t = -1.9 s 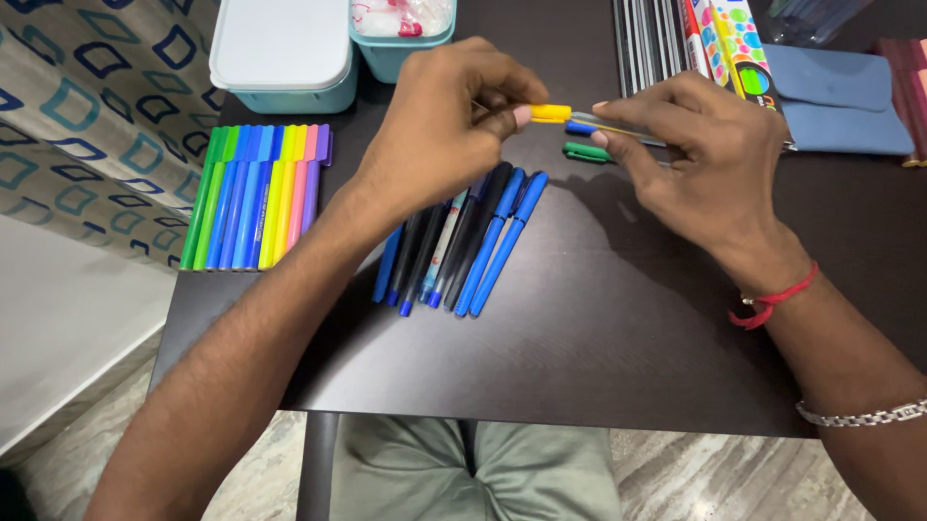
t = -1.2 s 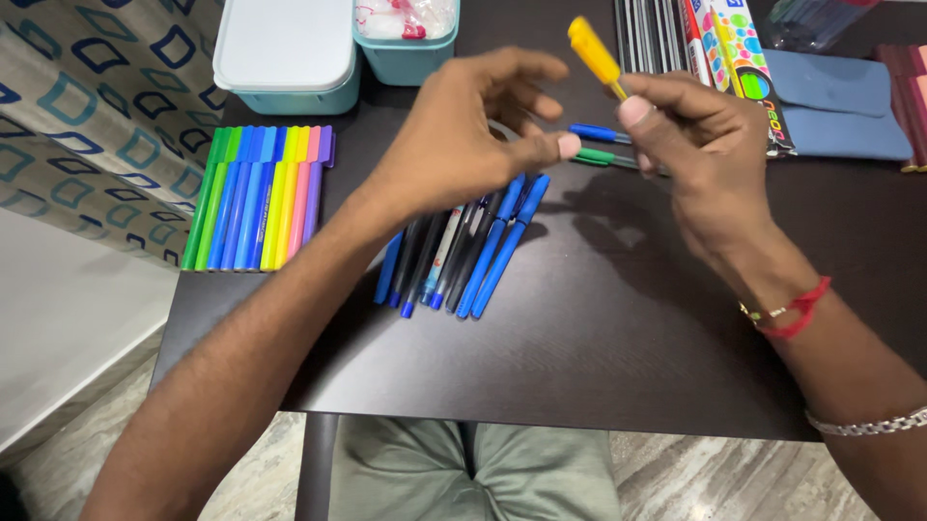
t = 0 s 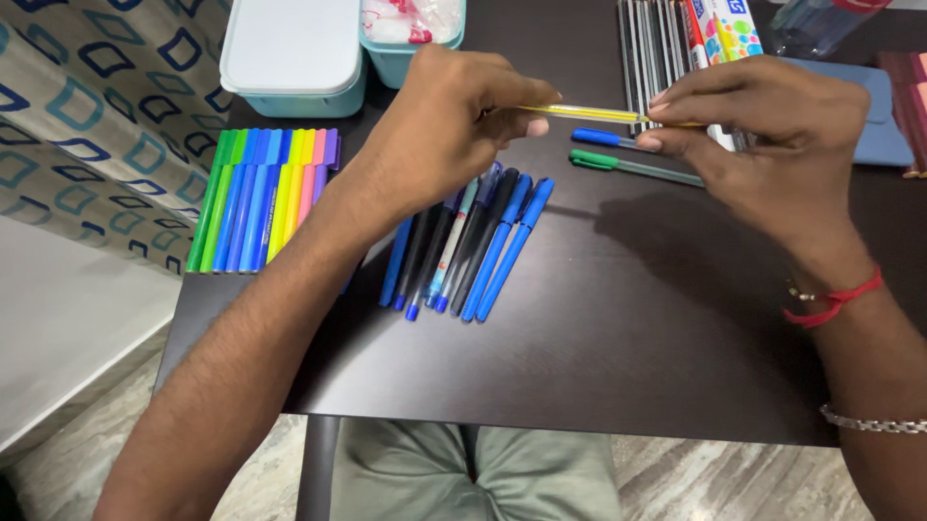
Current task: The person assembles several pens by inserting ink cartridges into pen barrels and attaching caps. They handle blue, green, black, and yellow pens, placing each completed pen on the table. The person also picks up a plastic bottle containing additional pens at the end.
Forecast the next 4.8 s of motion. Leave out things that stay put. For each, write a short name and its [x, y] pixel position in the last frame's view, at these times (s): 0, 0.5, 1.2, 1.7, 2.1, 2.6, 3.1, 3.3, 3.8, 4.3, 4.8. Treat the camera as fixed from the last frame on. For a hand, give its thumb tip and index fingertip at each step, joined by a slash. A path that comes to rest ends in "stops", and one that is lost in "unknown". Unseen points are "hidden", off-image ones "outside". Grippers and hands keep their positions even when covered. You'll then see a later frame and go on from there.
yellow pen with clear barrel: [579, 113] [566, 88] [555, 107] [548, 127] [556, 131] [564, 134] [566, 137] [570, 138] [573, 142] [577, 147] [578, 150]
yellow pen cap: [723, 81] [740, 91] [697, 110] [667, 146] [660, 148] [660, 149] [663, 150] [664, 148] [659, 149] [652, 154] [649, 157]
left hand: [543, 123]/[555, 93] [541, 107]/[549, 71] [532, 124]/[543, 91] [523, 135]/[540, 110] [530, 144]/[551, 117] [543, 143]/[557, 119] [542, 146]/[559, 121] [546, 150]/[565, 124] [553, 151]/[566, 131] [558, 155]/[569, 129] [560, 157]/[570, 135]
right hand: [647, 129]/[665, 117] [703, 104]/[680, 107] [682, 113]/[688, 91] [638, 153]/[649, 126] [627, 157]/[646, 135] [628, 154]/[647, 133] [629, 154]/[649, 131] [631, 149]/[651, 131] [632, 149]/[643, 130] [628, 150]/[637, 134] [626, 151]/[634, 135]

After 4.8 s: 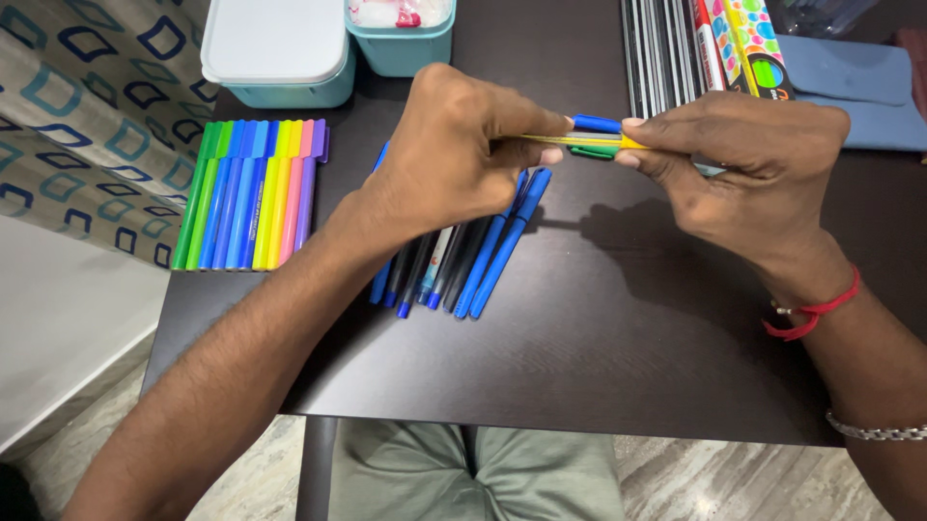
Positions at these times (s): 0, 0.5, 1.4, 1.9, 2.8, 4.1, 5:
yellow pen with clear barrel: [574, 139] [585, 140] [603, 237] [566, 252] [518, 243] [516, 237] [509, 245]
yellow pen cap: [647, 145] [667, 133] [602, 156] [586, 184] [547, 180] [541, 174] [534, 177]
blue pen: [380, 159] [380, 159] [380, 159] [380, 159] [380, 159] [380, 159] [378, 224]
bunch of blue and black pens: [455, 243] [455, 243] [455, 243] [455, 243] [455, 243] [455, 243] [439, 234]
left hand: [555, 147]/[565, 123] [561, 161]/[562, 136] [525, 198]/[503, 137] [535, 239]/[543, 158] [534, 212]/[544, 155] [544, 182]/[539, 129] [387, 187]/[404, 134]
right hand: [623, 140]/[632, 122] [629, 139]/[643, 109] [591, 185]/[583, 151] [557, 200]/[559, 178] [549, 273]/[539, 236] [721, 50]/[737, 44] [554, 229]/[504, 221]

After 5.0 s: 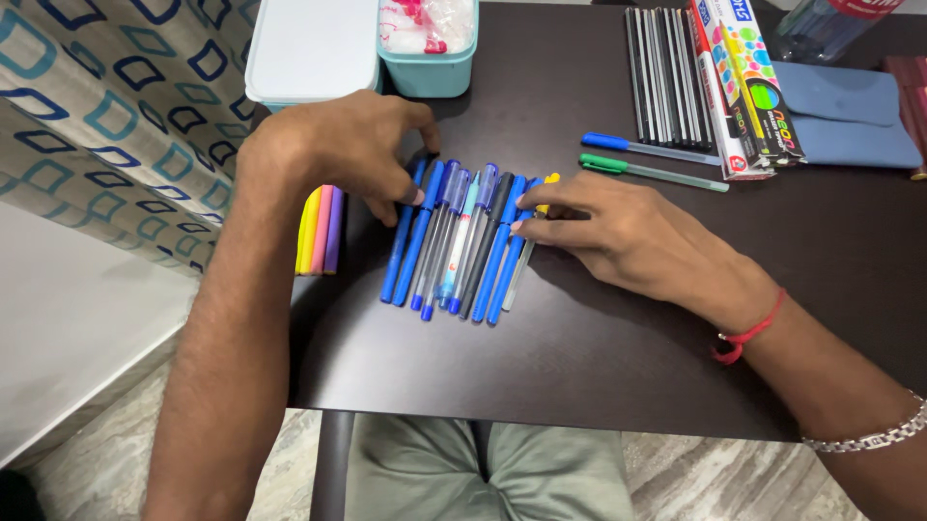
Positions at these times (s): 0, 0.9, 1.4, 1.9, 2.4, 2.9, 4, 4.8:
yellow pen cap: [547, 191] [529, 173] stops
blue pen: [403, 232] [400, 239] [392, 251] stops
plastic bottle of pens with blue lid: [831, 20] [831, 20] [831, 20] [831, 20] outside outside [587, 92] [558, 129]
left hand: [408, 198]/[424, 149] [411, 186]/[407, 140] [514, 74]/[483, 80] [537, 149]/[490, 164] [544, 157]/[497, 173] [545, 151]/[498, 170] [527, 158]/[548, 42] [496, 172]/[527, 79]
right hand: [565, 240]/[519, 231] [563, 224]/[513, 211] [663, 125]/[673, 104] [903, 52]/[925, 28] outside outside [616, 120]/[679, 43] [686, 108]/[688, 101]

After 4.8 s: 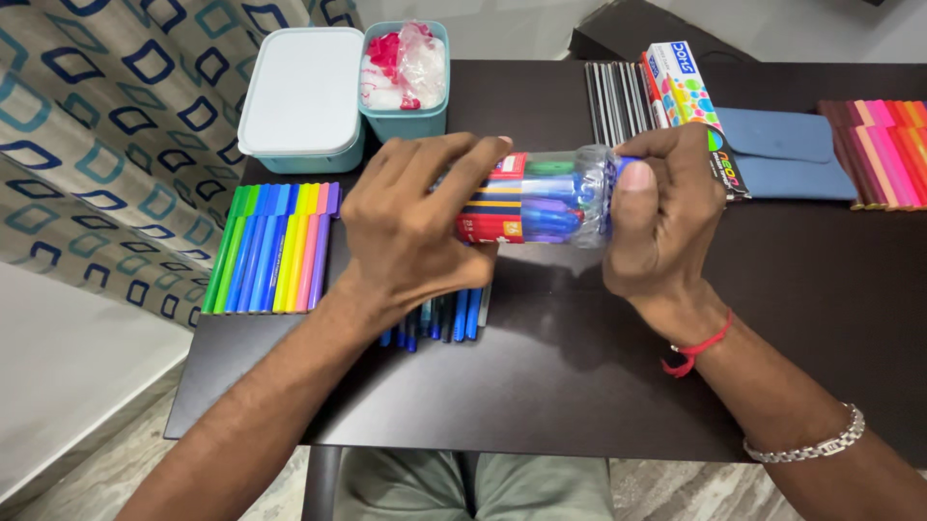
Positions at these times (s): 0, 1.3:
plastic bottle of pens with blue lid: [519, 198] [490, 169]
left hand: [475, 221]/[498, 146] [469, 196]/[460, 128]
right hand: [631, 169]/[637, 160] [587, 194]/[581, 112]

